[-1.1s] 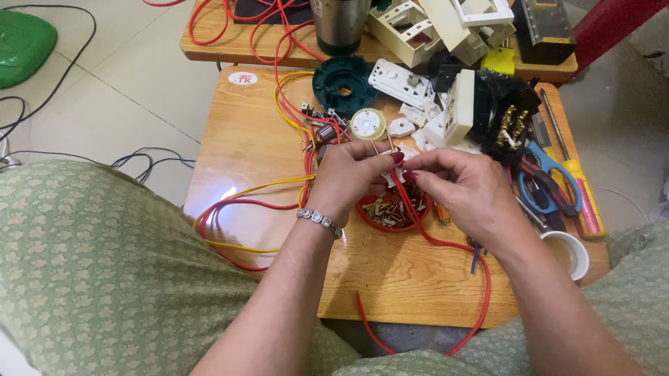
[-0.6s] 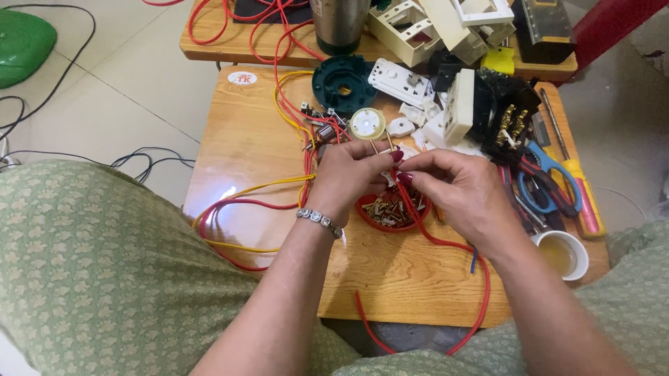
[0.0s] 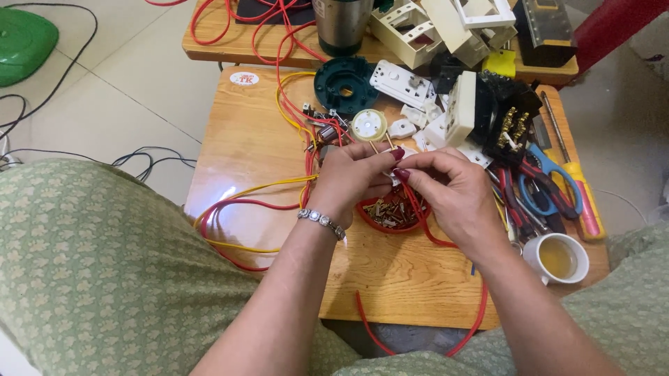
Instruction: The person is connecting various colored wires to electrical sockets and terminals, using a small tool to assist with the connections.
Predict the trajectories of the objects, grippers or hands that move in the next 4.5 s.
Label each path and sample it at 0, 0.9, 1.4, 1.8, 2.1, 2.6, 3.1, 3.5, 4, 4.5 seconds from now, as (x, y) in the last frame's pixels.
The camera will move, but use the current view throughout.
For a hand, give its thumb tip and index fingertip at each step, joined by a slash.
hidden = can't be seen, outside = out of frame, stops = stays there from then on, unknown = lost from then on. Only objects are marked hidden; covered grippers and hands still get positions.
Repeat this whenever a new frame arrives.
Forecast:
white two-pin plug: (392, 174) (396, 170) (400, 170) (404, 170) (404, 169) (402, 165) (398, 167) (395, 172) (390, 164) (395, 156)
red power cord: (429, 236) (428, 233) (429, 233) (429, 233) (428, 231) (425, 225) (424, 230) (425, 233) (422, 229) (417, 227)
left hand: (392, 160)/(390, 152) (398, 162)/(395, 147) (404, 160)/(398, 144) (406, 160)/(403, 144) (408, 160)/(405, 143) (401, 158)/(396, 145) (399, 155)/(392, 147) (405, 161)/(395, 149) (402, 152)/(391, 142) (390, 138)/(389, 134)
right hand: (402, 177)/(401, 168) (399, 176)/(409, 165) (396, 177)/(395, 168) (396, 177)/(392, 183) (399, 173)/(395, 183) (394, 177)/(395, 192) (398, 173)/(392, 190) (400, 176)/(397, 182) (395, 171)/(389, 175) (402, 159)/(400, 164)

